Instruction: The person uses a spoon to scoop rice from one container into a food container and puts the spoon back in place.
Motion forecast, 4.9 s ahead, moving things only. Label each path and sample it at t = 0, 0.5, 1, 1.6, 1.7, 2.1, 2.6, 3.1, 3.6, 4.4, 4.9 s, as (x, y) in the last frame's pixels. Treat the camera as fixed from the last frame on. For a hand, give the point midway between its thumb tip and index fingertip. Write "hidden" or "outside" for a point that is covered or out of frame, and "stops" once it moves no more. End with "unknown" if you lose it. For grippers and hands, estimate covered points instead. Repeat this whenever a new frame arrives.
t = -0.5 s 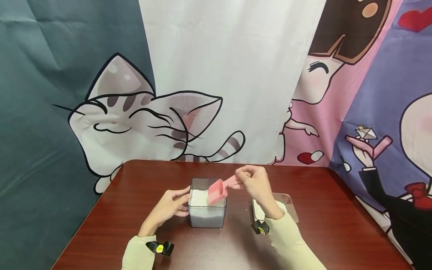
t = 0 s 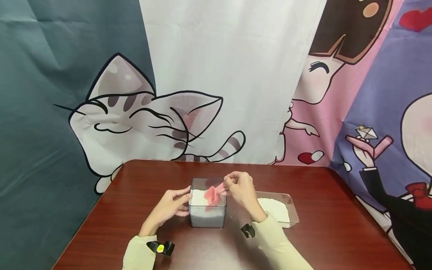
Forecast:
pink plastic scoop: (215, 194) (212, 196) (211, 194) (211, 193) (211, 193) (214, 190) (223, 186) (252, 184) (280, 188) (289, 197) (288, 197)
right hand: (224, 181) (220, 184) (224, 182) (232, 184) (233, 184) (237, 182) (249, 179) (280, 178) (310, 184) (315, 188) (310, 186)

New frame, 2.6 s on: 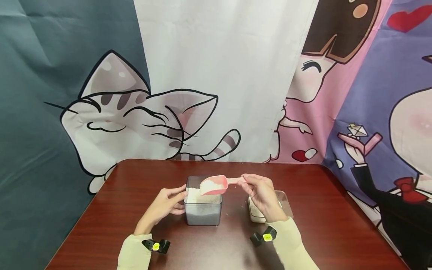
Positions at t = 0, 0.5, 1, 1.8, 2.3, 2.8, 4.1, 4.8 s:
pink plastic scoop: (219, 184) (247, 181) (274, 185) (284, 193) (283, 194) (281, 192) (229, 176) hidden
right hand: (244, 177) (275, 175) (303, 180) (309, 184) (304, 182) (298, 183) (252, 163) unknown

